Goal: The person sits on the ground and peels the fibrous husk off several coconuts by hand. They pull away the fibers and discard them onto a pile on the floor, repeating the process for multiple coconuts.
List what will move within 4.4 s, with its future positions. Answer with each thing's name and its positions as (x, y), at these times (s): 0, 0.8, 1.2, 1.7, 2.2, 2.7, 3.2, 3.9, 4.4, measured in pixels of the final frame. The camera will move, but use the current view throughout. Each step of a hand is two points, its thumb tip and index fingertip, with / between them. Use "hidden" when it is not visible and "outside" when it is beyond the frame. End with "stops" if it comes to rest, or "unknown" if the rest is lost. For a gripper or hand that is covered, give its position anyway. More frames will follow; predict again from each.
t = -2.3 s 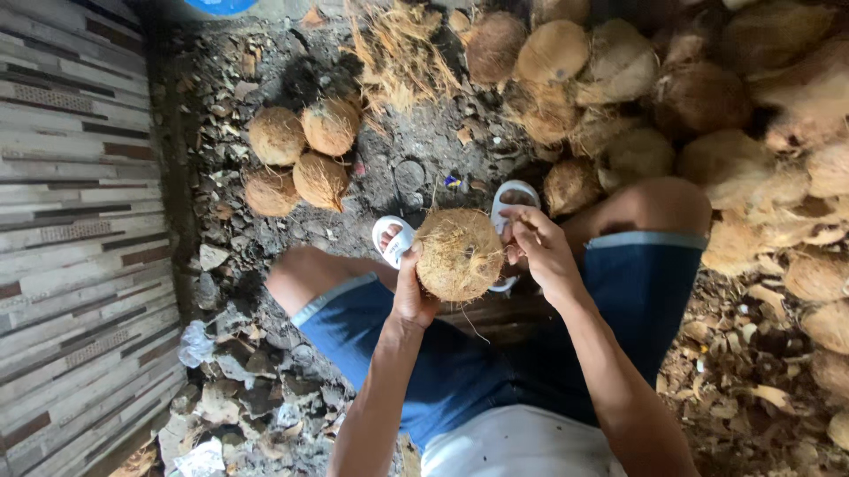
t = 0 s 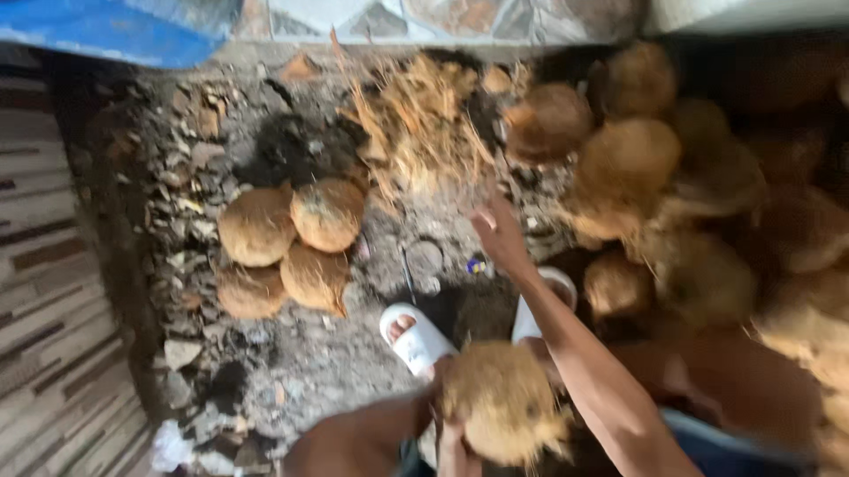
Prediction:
small pale husked coconut: hidden outside outside outside outside outside outside outside (514, 472)
right hand: (473, 215)/(488, 182) outside/(610, 421) outside outside outside outside outside outside (598, 462)/(582, 437)

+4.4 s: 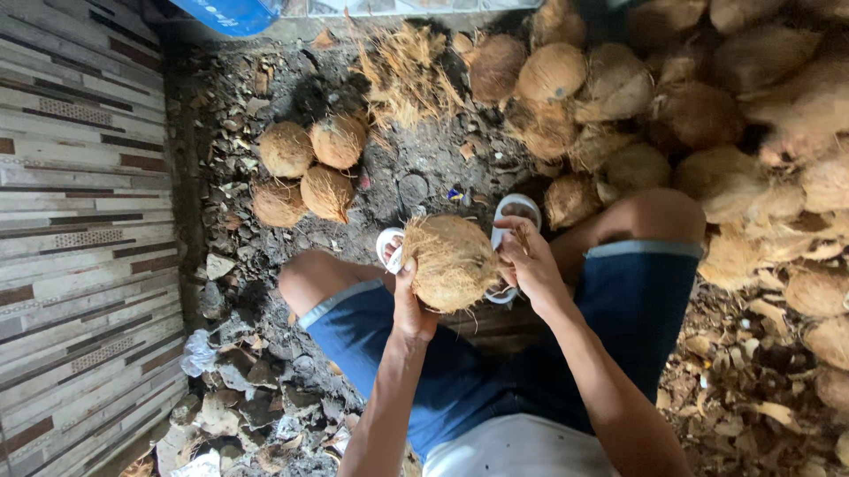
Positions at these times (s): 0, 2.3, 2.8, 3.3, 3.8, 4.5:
small pale husked coconut: (450, 262) (456, 291) (414, 238) (372, 186) stops
left hand: (409, 255)/(431, 247) (428, 286)/(423, 290) (393, 225)/(386, 236) (362, 178)/(353, 203) (365, 174)/(361, 189) (375, 172)/(358, 193)
right hand: (508, 240)/(499, 230) (412, 111)/(420, 113) (417, 211)/(409, 199) (356, 190)/(377, 162) (359, 202)/(376, 161) (359, 198)/(377, 161)

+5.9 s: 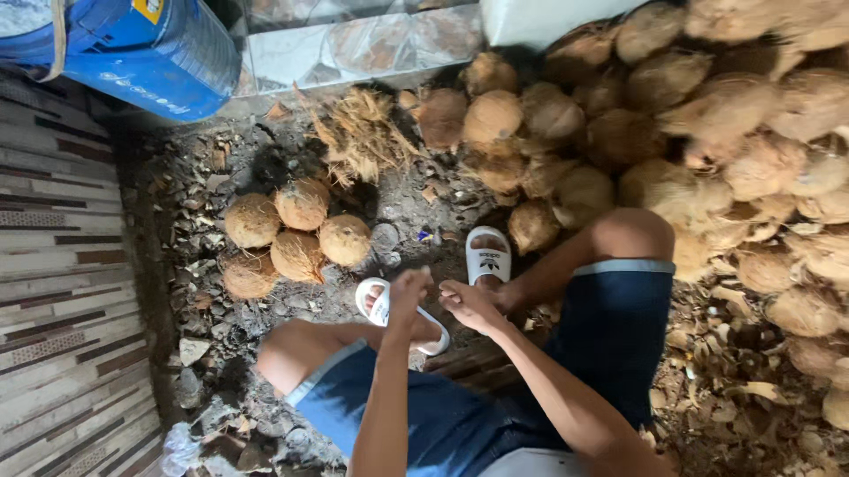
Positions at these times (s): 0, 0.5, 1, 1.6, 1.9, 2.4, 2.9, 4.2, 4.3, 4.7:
brown fibrous coconut: (492, 119) (492, 119) (492, 119) (492, 119) (492, 119) (487, 122) (488, 124) (483, 187) (484, 200) (495, 261)
left hand: (430, 274)/(429, 282) (457, 307)/(447, 310) (464, 302)/(455, 302) (465, 284)/(460, 288) (475, 215)/(469, 222) (480, 137)/(459, 141) (481, 144)/(462, 141) (453, 153)/(461, 156) (459, 175)/(465, 176) (455, 244)/(448, 225)
right hand: (440, 305)/(435, 292) (486, 309)/(482, 294) (480, 296)/(476, 291) (476, 236)/(478, 229) (483, 163)/(494, 146) (472, 143)/(503, 90) (468, 140)/(500, 97) (507, 125)/(496, 158) (509, 150)/(488, 178) (518, 216)/(482, 231)

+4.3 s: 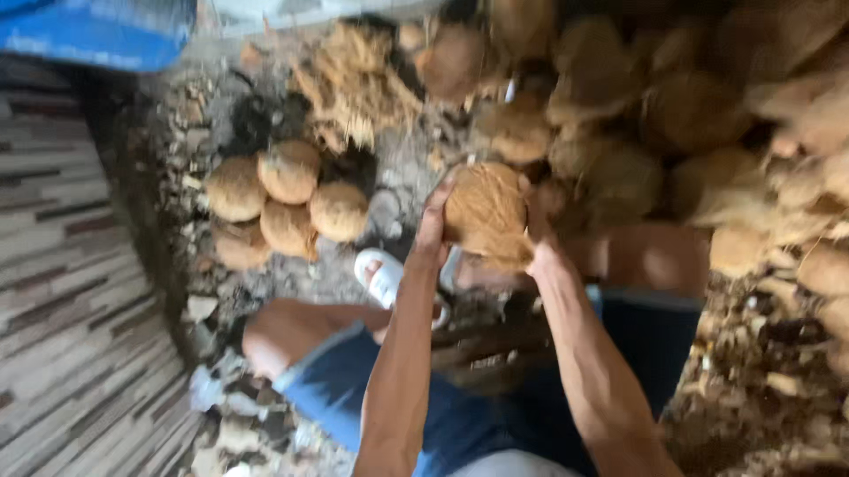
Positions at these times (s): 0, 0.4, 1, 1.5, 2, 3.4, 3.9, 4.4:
brown fibrous coconut: (487, 212) (492, 290) (465, 355) (484, 364) (455, 361) (477, 377) (469, 389) (476, 374)
left hand: (455, 178)/(468, 168) (436, 295)/(436, 250) (449, 420)/(406, 329) (448, 416)/(425, 339) (396, 363)/(431, 326) (435, 378)/(466, 345) (427, 395)/(460, 352) (437, 379)/(466, 343)
right hand: (519, 171)/(495, 181) (529, 235)/(483, 242) (523, 357)/(476, 336) (539, 378)/(485, 356) (505, 397)/(502, 390) (494, 428)/(495, 439) outside/(471, 463) (503, 418)/(505, 419)

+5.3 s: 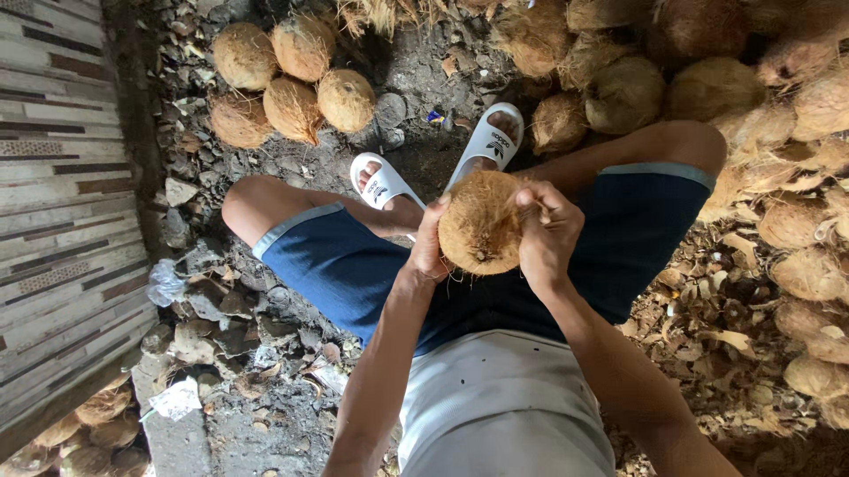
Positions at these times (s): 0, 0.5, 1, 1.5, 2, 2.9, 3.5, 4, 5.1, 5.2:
tuft of husk fibers: hidden hidden hidden hidden hidden hidden hidden (538, 210) (547, 193) (575, 182)
left hand: (455, 191)/(477, 196) (447, 190)/(468, 194) (452, 190)/(473, 193) (447, 188)/(469, 194) (445, 188)/(466, 191) (441, 197)/(465, 196) (435, 204)/(464, 200) (456, 207)/(483, 204) stops
right hand: (522, 195)/(512, 211) (490, 240)/(487, 222) (516, 200)/(507, 210) (503, 227)/(506, 202) (511, 197)/(512, 214) (513, 203)/(507, 207) (489, 236)/(493, 218) (538, 206)/(544, 252) (555, 195)/(538, 216) (571, 184)/(555, 206)

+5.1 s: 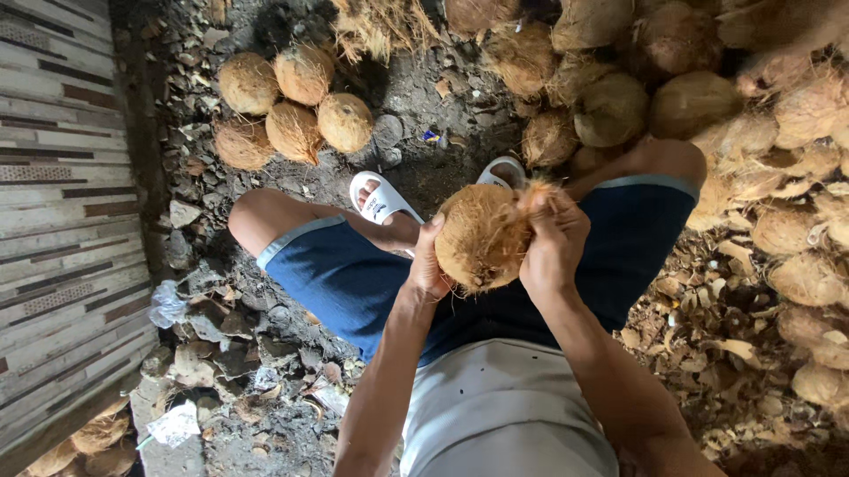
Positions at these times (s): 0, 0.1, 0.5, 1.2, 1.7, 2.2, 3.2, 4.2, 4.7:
brown fibrous coconut: (482, 237) (482, 238) (469, 234) (472, 237) (470, 240) (471, 241) (474, 234) (464, 231) (466, 236)
tuft of husk fibers: (536, 197) (561, 186) (524, 195) (522, 193) (517, 171) (539, 152) (544, 150) (542, 183) (562, 155)
left hand: (448, 215)/(476, 210) (448, 219)/(473, 214) (427, 212)/(458, 209) (431, 217)/(465, 214) (427, 220)/(462, 220) (425, 221)/(461, 218) (433, 208)/(470, 209) (421, 204)/(458, 205) (432, 206)/(463, 210)
right hand: (543, 199)/(528, 220) (557, 187)/(544, 209) (515, 200)/(498, 208) (574, 207)/(531, 169) (502, 209)/(506, 209) (527, 186)/(514, 182) (524, 195)/(505, 201) (502, 182)/(494, 192) (512, 183)/(493, 196)

